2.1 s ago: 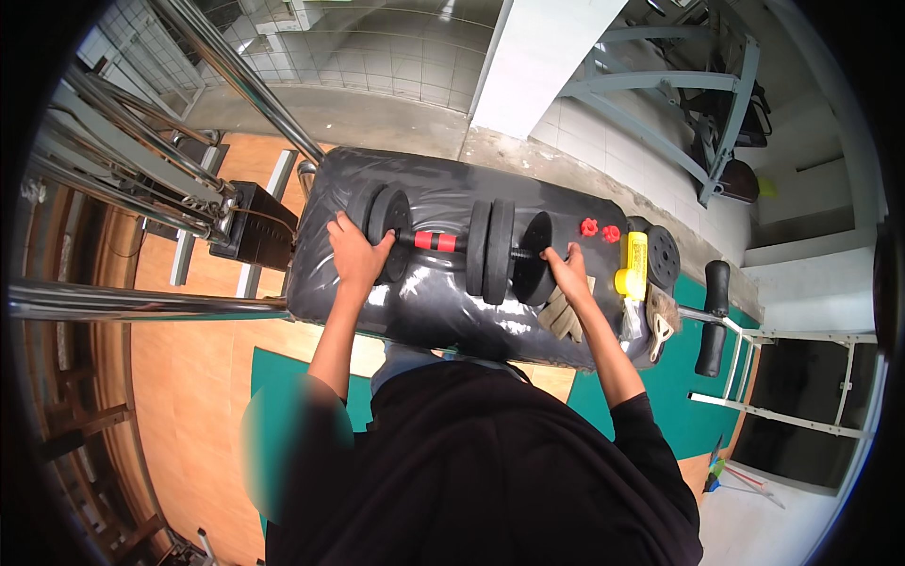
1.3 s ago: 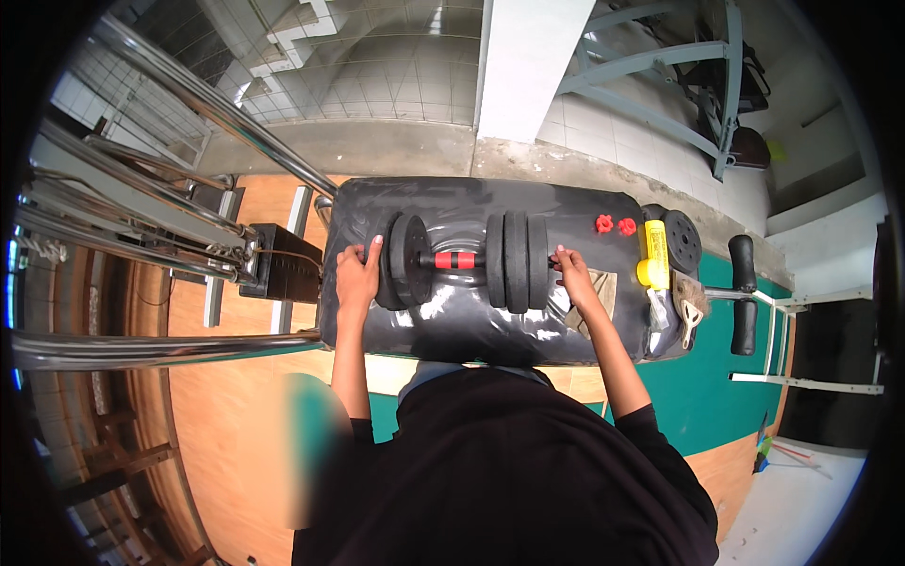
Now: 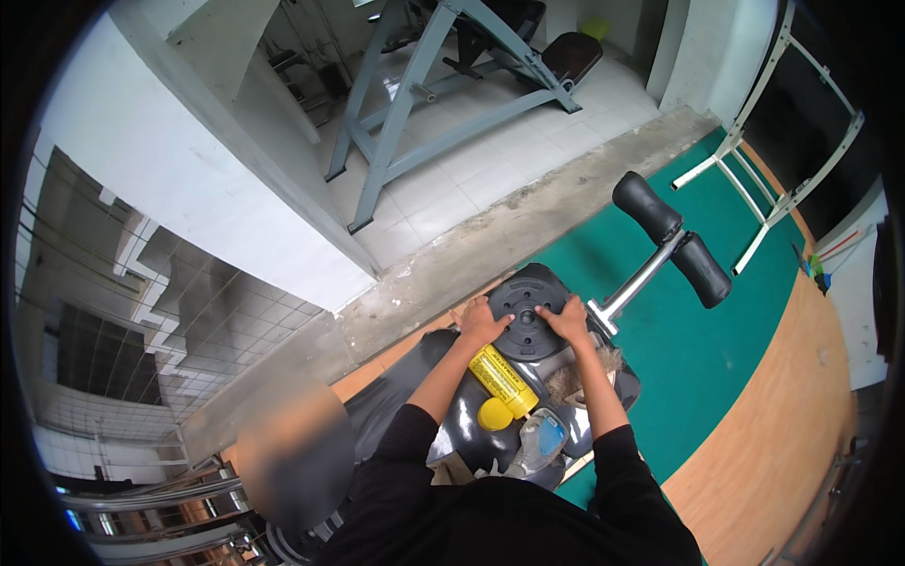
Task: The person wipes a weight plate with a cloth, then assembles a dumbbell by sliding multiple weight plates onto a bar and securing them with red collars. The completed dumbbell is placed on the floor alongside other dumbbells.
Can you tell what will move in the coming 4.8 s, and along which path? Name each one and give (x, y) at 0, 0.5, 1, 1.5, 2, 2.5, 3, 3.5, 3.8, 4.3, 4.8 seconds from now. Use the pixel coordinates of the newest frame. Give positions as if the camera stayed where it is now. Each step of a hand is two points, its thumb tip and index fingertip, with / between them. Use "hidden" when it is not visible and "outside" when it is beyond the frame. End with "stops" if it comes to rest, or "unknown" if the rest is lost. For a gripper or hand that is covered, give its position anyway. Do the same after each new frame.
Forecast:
dumbbell with red and black handle: hidden hidden hidden (323, 530) (323, 530) (333, 518) (345, 509) (360, 503) (338, 517) (352, 506) (351, 506)
black weight plate: (360, 512) (360, 512) (360, 512) (360, 512) (360, 512) (341, 508) (367, 489) (378, 476) (368, 484) (414, 456) (415, 465)
black weight plate: (527, 317) (528, 318) (543, 280) (362, 476) outside outside (280, 544) (281, 538) stops
left hand: (512, 322)/(487, 302) (520, 327)/(486, 307) (521, 281)/(496, 262) (358, 483)/(354, 446) outside outside (283, 540)/(285, 542) (297, 541)/(293, 542) (299, 543)/(295, 540) (320, 549)/(295, 531) (318, 545)/(286, 526)
right hand: (537, 310)/(572, 297) (531, 316)/(568, 294) (551, 286)/(597, 256) (381, 485)/(434, 461) outside/(340, 559) (324, 513)/(311, 491) (348, 501)/(352, 474) (360, 489)/(361, 464) (354, 502)/(352, 476) (394, 452)/(409, 432) (390, 452)/(398, 452)

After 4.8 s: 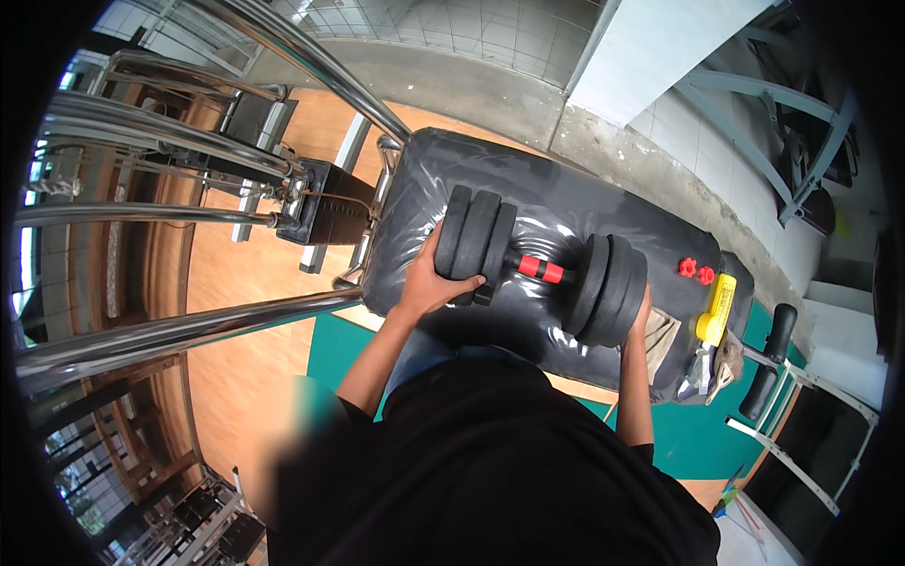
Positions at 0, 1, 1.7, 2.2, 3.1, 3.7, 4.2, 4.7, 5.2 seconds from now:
dumbbell with red and black handle: (540, 269) (540, 258) (530, 254) (524, 252) (530, 265) stops
black weight plate: (632, 297) (613, 280) (618, 298) stops
red collar: (687, 267) (687, 267) (687, 267) (687, 260) (640, 306) (633, 298) (638, 309) (639, 309) (634, 297)
left hand: (480, 280)/(441, 220) (477, 234)/(432, 200) (492, 245)/(429, 178) (483, 220)/(436, 190) (489, 235)/(444, 211) stops
right hand: (645, 272)/(629, 273) (565, 286)/(630, 273) (654, 275)/(673, 270) (663, 257)/(677, 238) (625, 307)/(633, 281) (650, 271)/(620, 291) (641, 311)/(642, 283) (620, 334)/(628, 291) (619, 298)/(624, 280)

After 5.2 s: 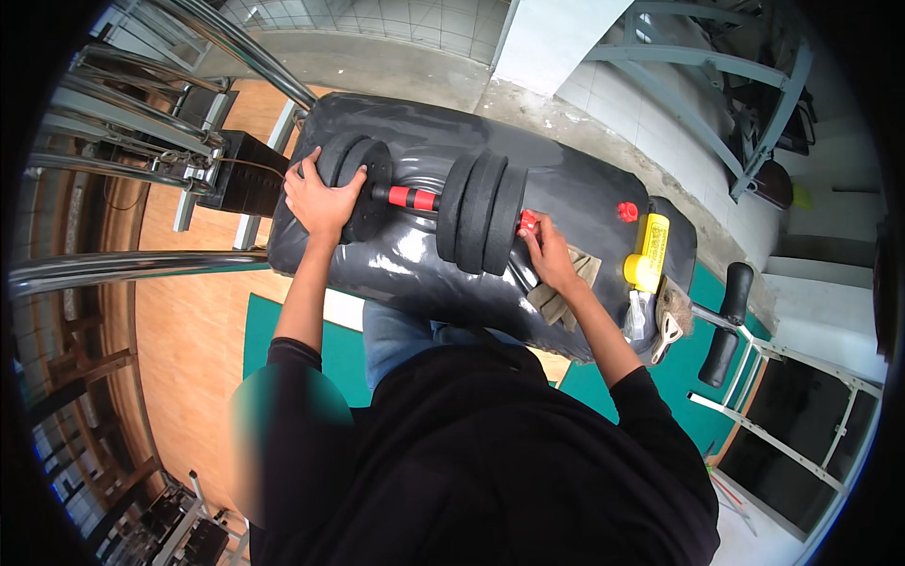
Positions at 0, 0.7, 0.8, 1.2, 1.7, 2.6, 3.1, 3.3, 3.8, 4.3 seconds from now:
right hand: (521, 235)/(526, 218) (523, 203)/(529, 235) (514, 226)/(528, 211) (518, 225)/(528, 222) (518, 232)/(529, 217) (519, 218)/(529, 225) (523, 235)/(531, 223) (527, 222)/(524, 236) (527, 204)/(529, 241) (523, 221)/(527, 220)

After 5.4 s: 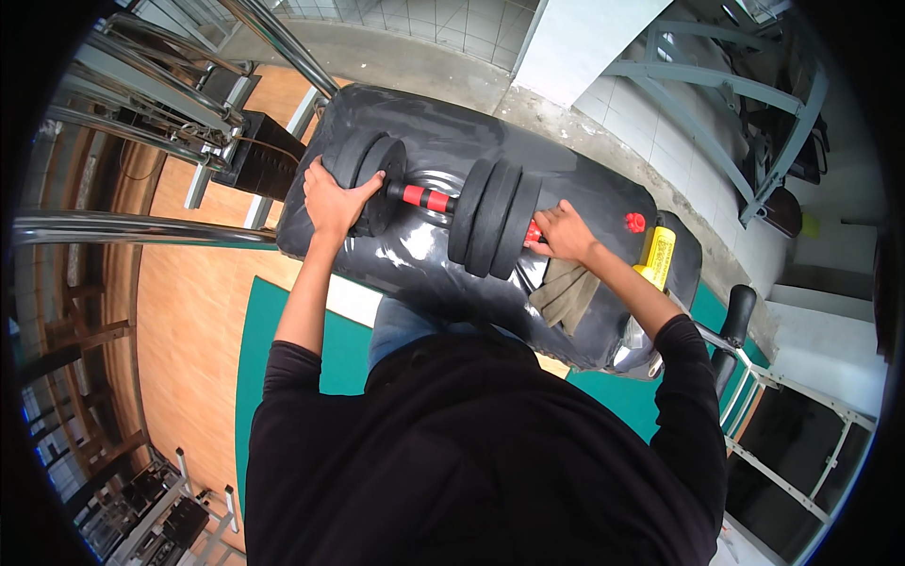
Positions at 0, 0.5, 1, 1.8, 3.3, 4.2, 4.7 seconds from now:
black weight plate: (346, 163) (344, 160) (343, 162) (343, 165) (336, 171) (328, 172) (343, 168)
red collar: (635, 222) (635, 222) (635, 222) (635, 222) (635, 222) (641, 222) (494, 142)
right hand: (526, 244)/(544, 223) (533, 215)/(534, 245) (527, 234)/(542, 234) (528, 245)/(534, 213) (524, 246)/(537, 232) (620, 213)/(636, 202) (484, 144)/(495, 126)

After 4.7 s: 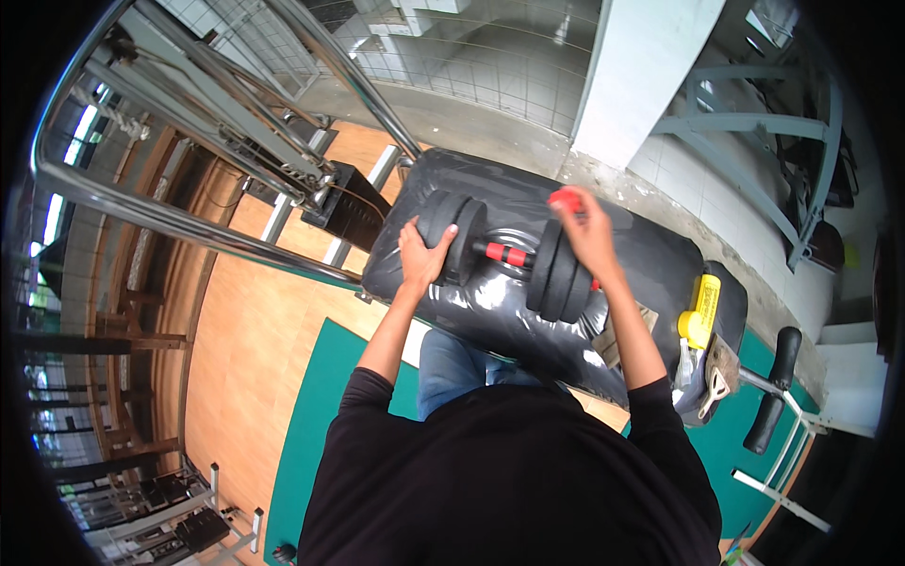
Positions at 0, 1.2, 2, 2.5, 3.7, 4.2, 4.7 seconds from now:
dumbbell with red and black handle: (506, 255) (500, 249) (501, 247) (501, 248) (525, 267) (522, 265) (539, 276)
red collar: (566, 202) (430, 234) (437, 236) (429, 233) (424, 234) (423, 234) (432, 229)
left hand: (454, 230)/(413, 217) (437, 237)/(448, 231) (437, 218)/(450, 238) (437, 242)/(448, 231) (436, 211)/(430, 252) (405, 227)/(417, 245) (436, 246)/(437, 231)
right hand: (556, 204)/(564, 189) (441, 234)/(451, 205) (444, 239)/(461, 210) (443, 237)/(459, 209) (613, 303)/(616, 294) (629, 281)/(626, 270) (643, 280)/(645, 278)

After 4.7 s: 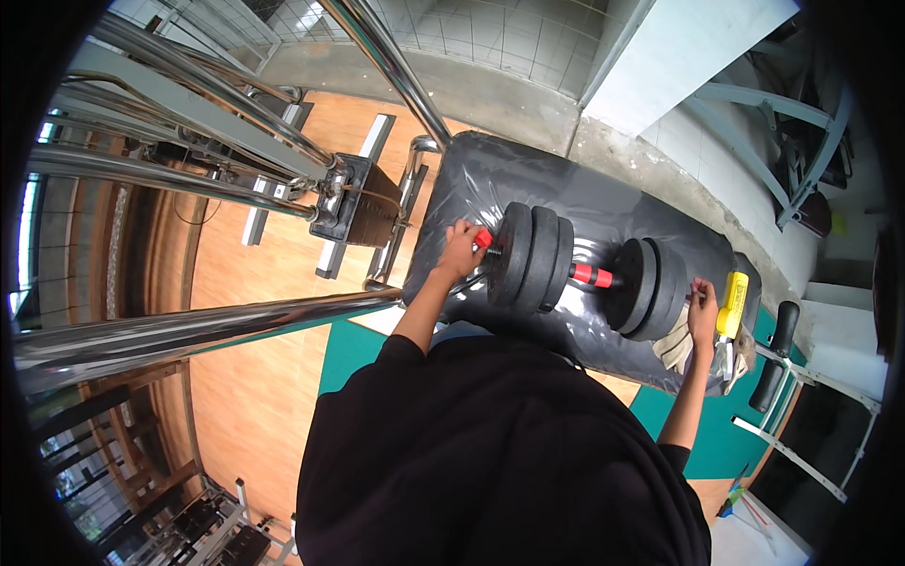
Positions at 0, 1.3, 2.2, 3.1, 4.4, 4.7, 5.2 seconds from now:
black weight plate: (509, 255) (509, 255) (520, 269) (523, 269) (523, 273) (521, 269) hidden
red collar: (482, 238) (485, 248) (498, 248) (500, 251) (498, 260) (496, 253) (497, 251)
left hand: (480, 251)/(480, 233) (495, 233)/(501, 246) (499, 256)/(493, 237) (473, 225)/(494, 241) (502, 241)/(502, 250) (487, 226)/(495, 251) (493, 240)/(492, 249)
right hand: (696, 285)/(695, 282) (590, 268)/(588, 247) (519, 250)/(522, 245) (517, 257)/(520, 248) stops

